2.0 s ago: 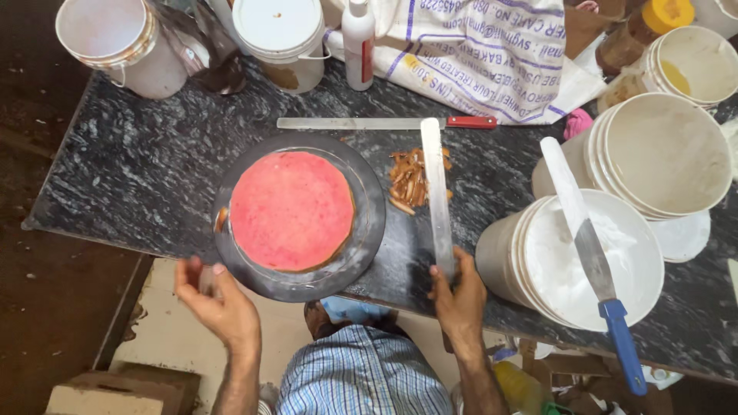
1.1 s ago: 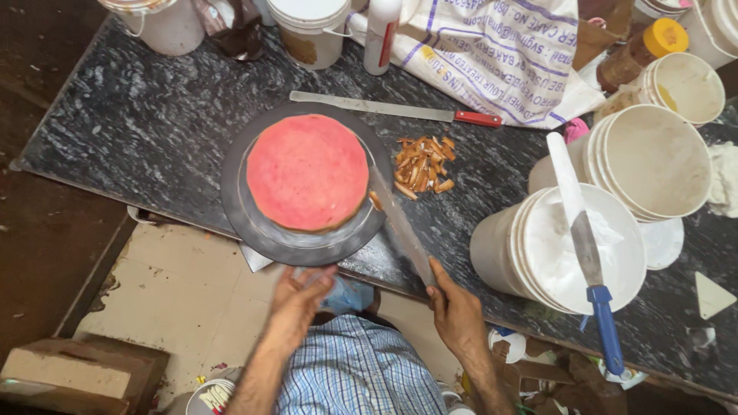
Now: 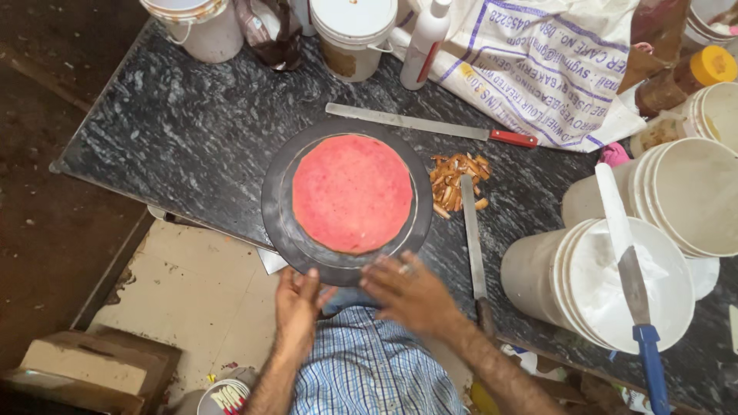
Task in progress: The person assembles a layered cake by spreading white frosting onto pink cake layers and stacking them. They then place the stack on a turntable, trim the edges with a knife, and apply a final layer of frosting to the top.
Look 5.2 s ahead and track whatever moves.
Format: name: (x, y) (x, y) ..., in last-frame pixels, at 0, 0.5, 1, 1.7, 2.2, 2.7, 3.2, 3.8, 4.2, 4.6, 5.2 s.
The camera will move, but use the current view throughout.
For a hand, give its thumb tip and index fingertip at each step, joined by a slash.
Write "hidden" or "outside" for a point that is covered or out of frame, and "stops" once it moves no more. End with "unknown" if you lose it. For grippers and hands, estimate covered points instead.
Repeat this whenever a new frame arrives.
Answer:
left hand: (309, 266)/(301, 254) (284, 227)/(256, 213) (319, 200)/(287, 173) (331, 198)/(289, 171) (335, 180)/(308, 147) (419, 187)/(394, 131) (418, 186)/(393, 135) (324, 185)/(291, 156) (276, 175)/(247, 150) (315, 185)/(285, 155) (318, 176)/(304, 143)
right hand: (386, 309)/(375, 268) (422, 261)/(432, 226) (415, 203)/(428, 165) (406, 198)/(423, 161) (409, 194)/(421, 158) (476, 181)/(442, 147) (481, 173)/(446, 141) (413, 184)/(413, 149) (426, 229)/(442, 196) (392, 217)/(416, 176) (411, 194)/(430, 161)

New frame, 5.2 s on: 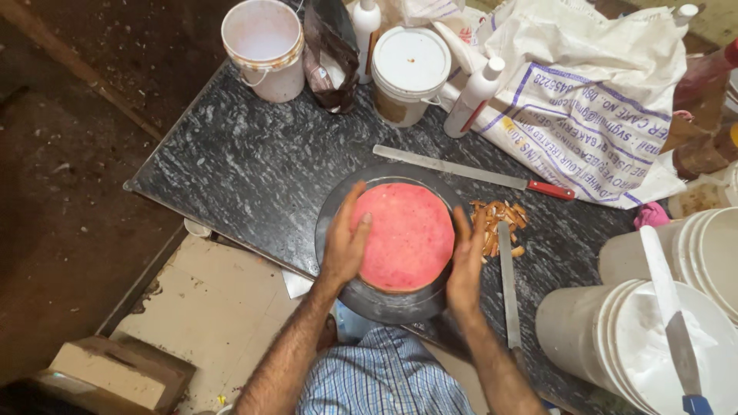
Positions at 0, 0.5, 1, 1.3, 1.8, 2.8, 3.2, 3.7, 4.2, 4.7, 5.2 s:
pink-topped round layer cake: (401, 237) (388, 232) (398, 230) (396, 232) (354, 226) (268, 157) stops
black cake turntable: (394, 243) (394, 243) (394, 243) (394, 243) (357, 233) (274, 168) stops
long knife with brown handle: (510, 305) (510, 305) (510, 305) (511, 298) (540, 293) (484, 234) (477, 254) (452, 257) (497, 258) (383, 318) (374, 355)
baking tray of cake scraps: hidden hidden hidden hidden hidden hidden hidden hidden (252, 303) (323, 345) (309, 344)
small pile of cake trimmings: (497, 227) (497, 227) (497, 227) (497, 227) (497, 227) (435, 228) (431, 243) (432, 239) (428, 240) (363, 350) hidden
left hand: (369, 216)/(359, 185) (441, 244)/(419, 186) (436, 248)/(403, 186) (343, 237)/(318, 213) (295, 249)/(314, 238) (195, 302)/(215, 294) (229, 255)/(239, 256) (250, 240)/(248, 240) (221, 351)/(217, 346) (283, 381)/(282, 374) (268, 394)/(269, 388)
right hand: (458, 241)/(474, 211) (495, 228)/(482, 189) (514, 264)/(535, 251) (505, 334)/(526, 319) (527, 334)/(543, 319) (490, 265)/(492, 249) (480, 288)/(483, 273) (440, 289)/(450, 274) (490, 287)/(494, 271) (421, 338)/(413, 324) (410, 390)/(385, 368)

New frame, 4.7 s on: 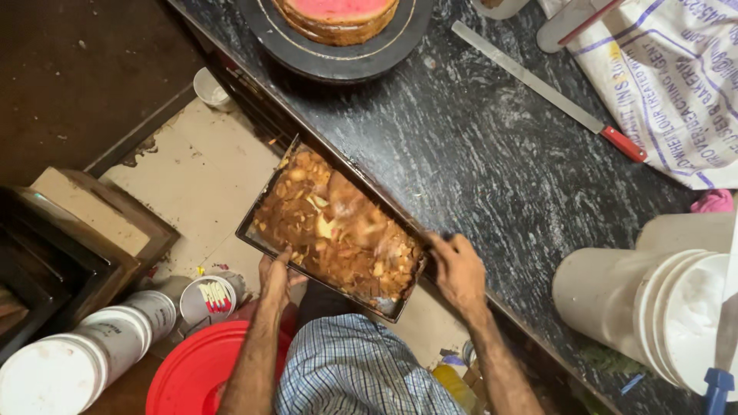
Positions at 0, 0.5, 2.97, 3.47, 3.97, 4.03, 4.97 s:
long knife with brown handle: (404, 221) (383, 252) (540, 103) stops
white bucket of frosting: (655, 317) (655, 317) (655, 317) (655, 317) (655, 317) (655, 317) (672, 333)
green cloth rag: (602, 360) (602, 360) (602, 360) (602, 360) (503, 337) (493, 330) (448, 364)
baking tray of cake scraps: (334, 228) (319, 223) hidden hidden hidden hidden hidden
left hand: (288, 248)/(287, 243) (270, 255)/(271, 251) unknown
right hand: (444, 249)/(440, 234) (415, 292)/(399, 265) (478, 289)/(496, 269) (646, 411)/(690, 414) (591, 394)/(583, 386) (587, 394)/(572, 381) outside

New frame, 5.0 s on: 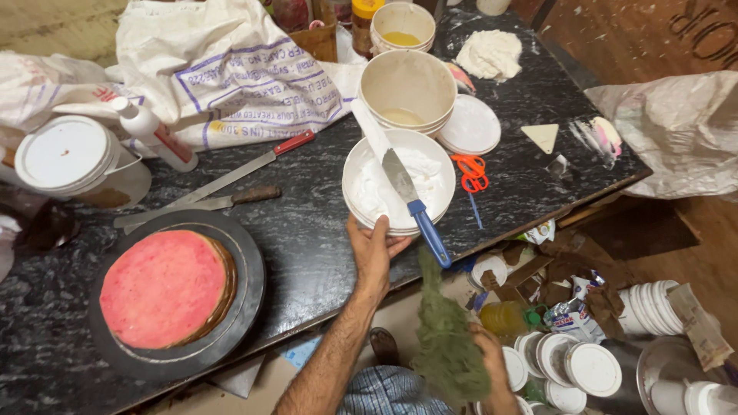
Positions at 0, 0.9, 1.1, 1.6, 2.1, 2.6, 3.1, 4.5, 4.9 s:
blue-handled icing spatula: (400, 179) (400, 179) (400, 179) (400, 179) (400, 179) (400, 179) (400, 179) (400, 179) (417, 182)
green cloth rag: (447, 340) (363, 319) (362, 322) (333, 308) (335, 288) (336, 292) (342, 300) (305, 221) (303, 211)
left hand: (385, 219)/(361, 208) (341, 287)/(354, 281) (336, 293)/(356, 286) (336, 316)/(332, 301) (318, 281)/(336, 270) (341, 327)/(348, 311) (337, 345)/(330, 318) (307, 224)/(300, 210) (287, 183)/(282, 191)
right hand: (463, 340)/(460, 330) (377, 365)/(379, 321) (399, 338)/(373, 324) (347, 309)/(329, 309) (326, 314)/(337, 278) (359, 294)/(349, 301) (334, 291)/(325, 292) (397, 204)/(409, 172) (435, 217)/(441, 189)

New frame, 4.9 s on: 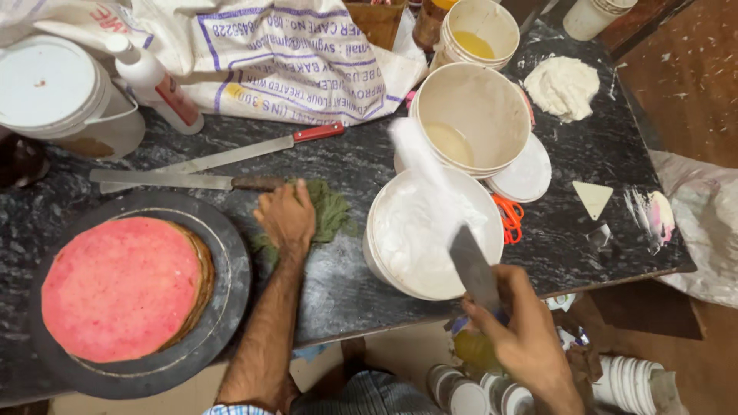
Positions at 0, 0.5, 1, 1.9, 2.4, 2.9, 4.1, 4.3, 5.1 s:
black cake turntable: (138, 294) (138, 294) (138, 294) (138, 294) (138, 294) (146, 310) (142, 292) (130, 302) (136, 290)
blue-handled icing spatula: (461, 248) (472, 346) (464, 284) outside (400, 332) (225, 316) (210, 331) (252, 300) (203, 341)
white bucket of frosting: (434, 234) (434, 234) (434, 234) (440, 287) (405, 245) stops
green cloth rag: (314, 216) (308, 221) (294, 223) stops
left hand: (305, 185)/(297, 191) (306, 209)/(290, 214) (347, 235)/(347, 223) (459, 355)/(415, 327) (328, 326)/(326, 324) (134, 414)/(116, 386) (187, 407)/(183, 372) (132, 414)/(115, 387) (187, 404)/(174, 370)
right hand: (474, 304)/(489, 269) outside/(487, 378) (488, 327)/(476, 335) outside outside/(410, 371) (208, 371)/(174, 343) (212, 396)/(179, 367) (236, 361)/(203, 333) (200, 403)/(166, 376)

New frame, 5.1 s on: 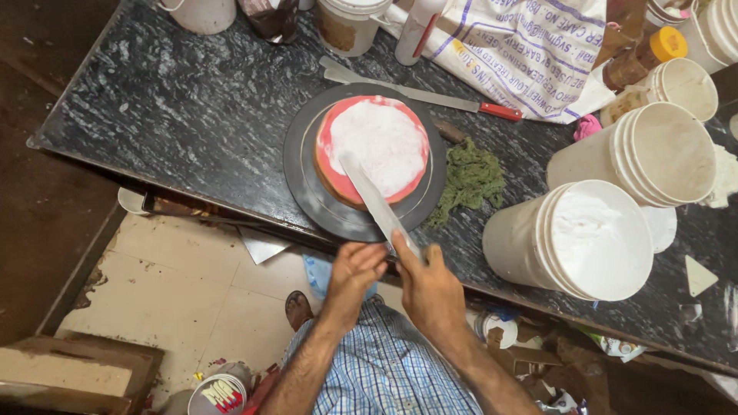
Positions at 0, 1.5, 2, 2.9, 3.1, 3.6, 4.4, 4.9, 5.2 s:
blue-handled icing spatula: (392, 228) (386, 189) (403, 200) (451, 205) (424, 234) (517, 255) (671, 313) (637, 360) (541, 348)
white bucket of frosting: (572, 240) (572, 240) (572, 240) (572, 240) (572, 240) (572, 240) (585, 261) (584, 263) (570, 280)
left hand: (373, 266)/(362, 237) (321, 230)/(323, 221) (335, 232)/(330, 218) (316, 220)/(320, 221) (315, 224)/(319, 222) (323, 237)/(338, 236) (652, 250)/(615, 227) (642, 273)/(600, 244) (635, 286)/(595, 254)
right hand: (406, 267)/(400, 232) (405, 223)/(394, 193) (420, 251)/(404, 212) (453, 239)/(436, 199) (441, 262)/(424, 232) (537, 281)/(512, 256) (612, 363)/(629, 309) (592, 371)/(607, 331) (599, 367)/(616, 320)

